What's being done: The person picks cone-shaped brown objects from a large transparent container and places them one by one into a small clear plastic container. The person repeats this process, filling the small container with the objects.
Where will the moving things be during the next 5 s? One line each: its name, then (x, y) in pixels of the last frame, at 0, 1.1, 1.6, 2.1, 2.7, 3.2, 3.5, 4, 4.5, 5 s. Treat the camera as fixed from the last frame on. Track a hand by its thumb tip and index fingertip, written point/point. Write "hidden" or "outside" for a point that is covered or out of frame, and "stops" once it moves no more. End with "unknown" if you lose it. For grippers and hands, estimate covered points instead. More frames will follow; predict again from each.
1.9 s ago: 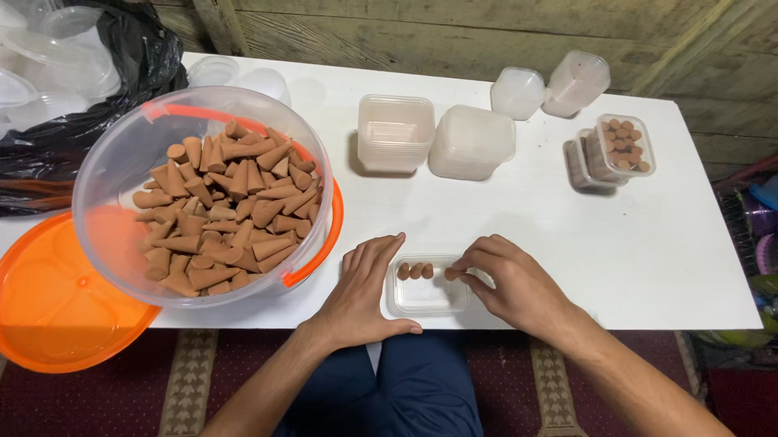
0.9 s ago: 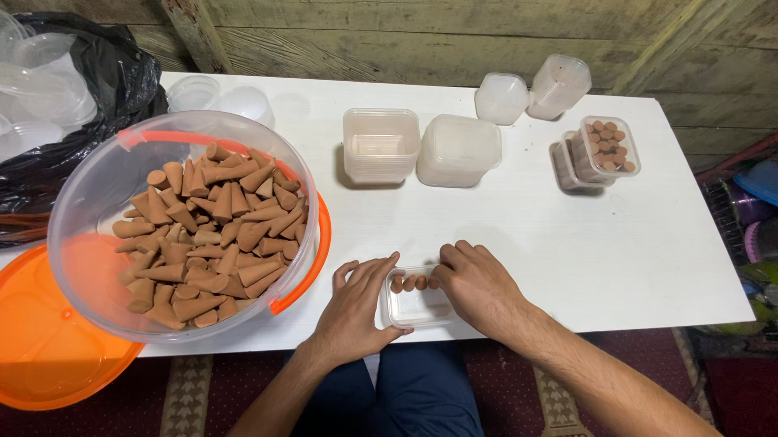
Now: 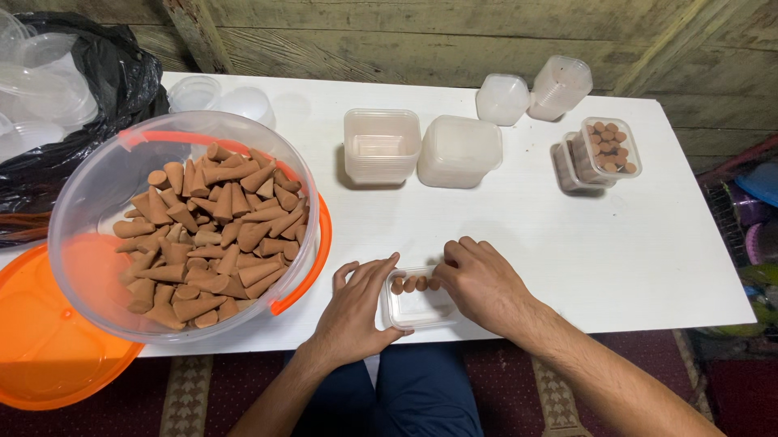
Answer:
brown cone: (434, 284) (435, 285) hidden hidden hidden (396, 302) stops
left hand: (411, 337)/(398, 258) (411, 334)/(398, 257) (409, 334)/(397, 260) (411, 331)/(396, 259) (391, 363)/(388, 316) (192, 330)/(195, 303) (115, 267)/(131, 246) (211, 291)/(209, 273) (175, 207)/(147, 180) (204, 249)/(199, 215)
right hand: (440, 278)/(439, 283) (443, 286)/(442, 289) (403, 302)/(403, 304) (397, 300)/(400, 304) (407, 285)/(408, 272) (241, 237)/(242, 228) (183, 180)/(170, 183) (201, 182)/(182, 171) (212, 191)/(195, 177) (207, 191)/(191, 176)

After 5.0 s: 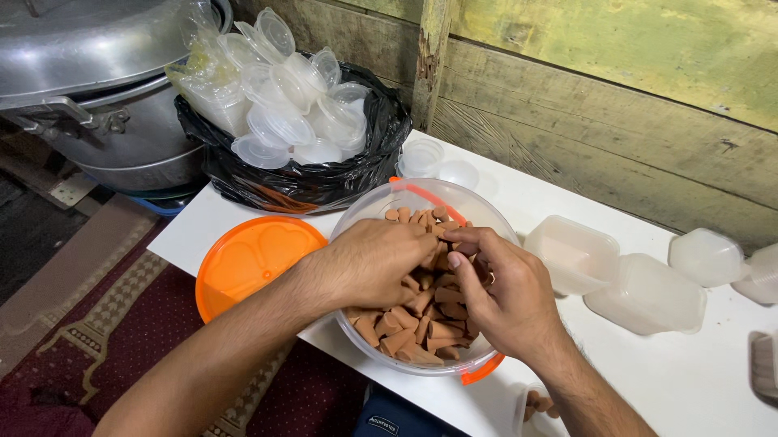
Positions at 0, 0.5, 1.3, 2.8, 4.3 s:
left hand: (410, 290)/(417, 261) (415, 288)/(414, 270) (408, 266)/(408, 251) (403, 257)/(407, 234) outside/(541, 373)
right hand: (457, 258)/(448, 239) (433, 326)/(428, 319) (438, 327)/(441, 324) (494, 314)/(489, 304) outside/(582, 434)

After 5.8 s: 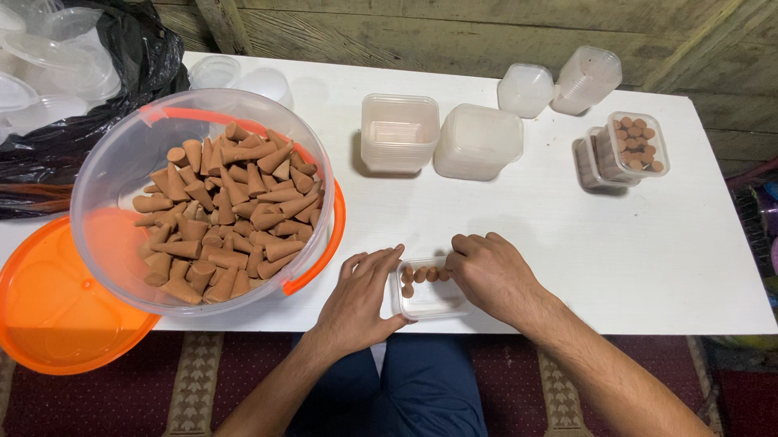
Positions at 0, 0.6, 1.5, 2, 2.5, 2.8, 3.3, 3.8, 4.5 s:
left hand: (403, 317)/(401, 246) (419, 359)/(400, 252) (151, 218)/(142, 195) (186, 248)/(192, 236) (186, 247)/(184, 245) (200, 248)/(193, 243) (250, 237)/(233, 239) (192, 188)/(198, 197) (185, 266)/(197, 252)
right hand: (454, 270)/(454, 268) (450, 273)/(455, 271) (204, 161)/(190, 160) (231, 172)/(213, 176) (229, 174)/(209, 169) (231, 173)/(213, 169) (228, 167)/(209, 161) (233, 209)/(222, 168) (237, 206)/(226, 160)

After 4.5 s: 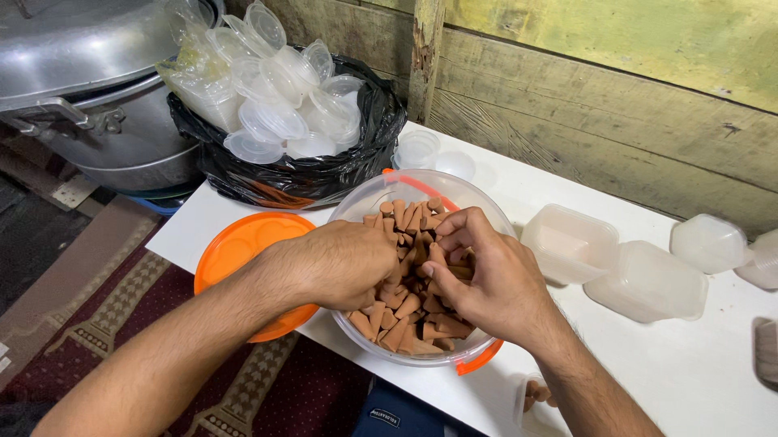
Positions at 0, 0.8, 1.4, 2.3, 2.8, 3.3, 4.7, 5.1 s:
brown cone: hidden hidden hidden hidden (514, 278) (610, 389) (543, 414) (545, 416)
left hand: (373, 306)/(381, 296) (377, 217)/(366, 203) (416, 300)/(398, 288) (396, 279)/(396, 262) (512, 293)/(511, 264) outside/(643, 402) (529, 389)/(537, 376) (529, 391)/(536, 376)
right hand: (435, 275)/(442, 235) (437, 269)/(441, 225) (439, 256)/(447, 205) (437, 277)/(429, 236) (510, 294)/(534, 277) (622, 406)/(620, 387) (555, 419)/(551, 408) (558, 424)/(552, 412)

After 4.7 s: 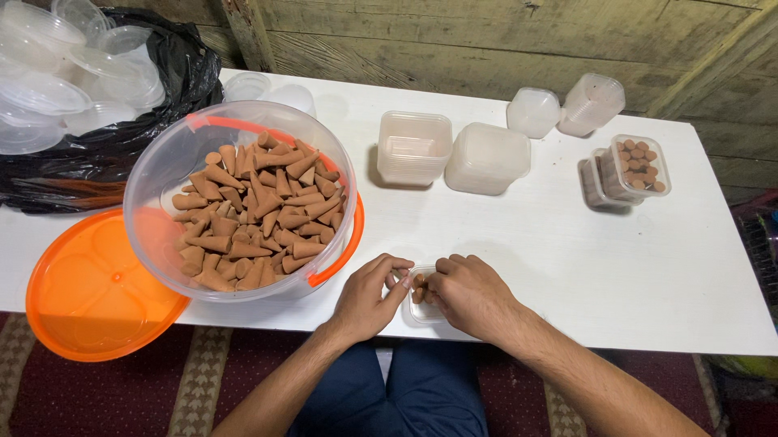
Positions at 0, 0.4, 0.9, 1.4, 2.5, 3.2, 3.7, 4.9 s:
large clear bucket with orange handle: (241, 202) (241, 202) (241, 202) (241, 202) (232, 204) (252, 247) (252, 246) (256, 208)
left hand: (408, 280)/(413, 267) (409, 281)/(412, 267) (408, 283)/(412, 268) (396, 295)/(399, 282) (241, 207)/(247, 196) (262, 251)/(275, 253) (256, 300)/(251, 292) (203, 214)/(207, 198)
right hand: (438, 296)/(434, 289) (440, 298)/(435, 291) (440, 297)/(435, 291) (424, 276)/(425, 260) (291, 139)/(272, 113) (311, 192)/(303, 167) (309, 192)/(303, 166) (298, 232)/(293, 210)

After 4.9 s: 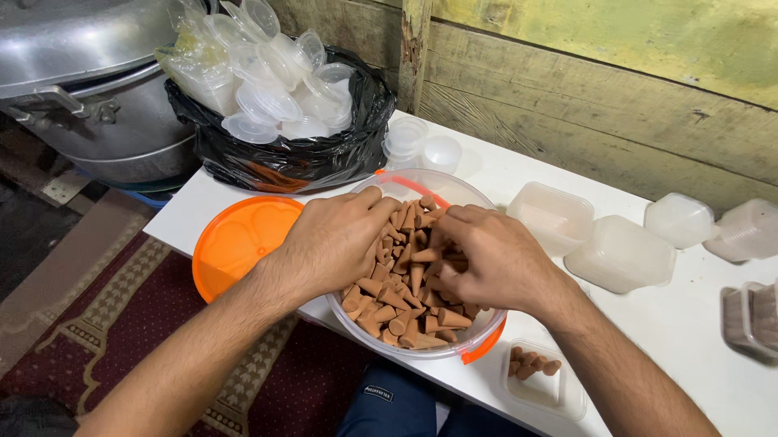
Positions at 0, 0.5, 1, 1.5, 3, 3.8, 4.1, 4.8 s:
brown cone: (425, 255) (468, 226) (585, 313) (560, 383) (541, 377) stops
left hand: (378, 232)/(383, 220) (393, 191)/(406, 173) (573, 382)/(568, 381) (519, 338)/(533, 331) (515, 339)/(524, 332) stops
right hand: (444, 272)/(444, 250) (474, 242)/(479, 218) (586, 318)/(569, 299) (577, 391)/(559, 375) (551, 380)/(546, 378) (555, 387)/(549, 372) (571, 384)/(566, 371) (549, 384)/(545, 378)

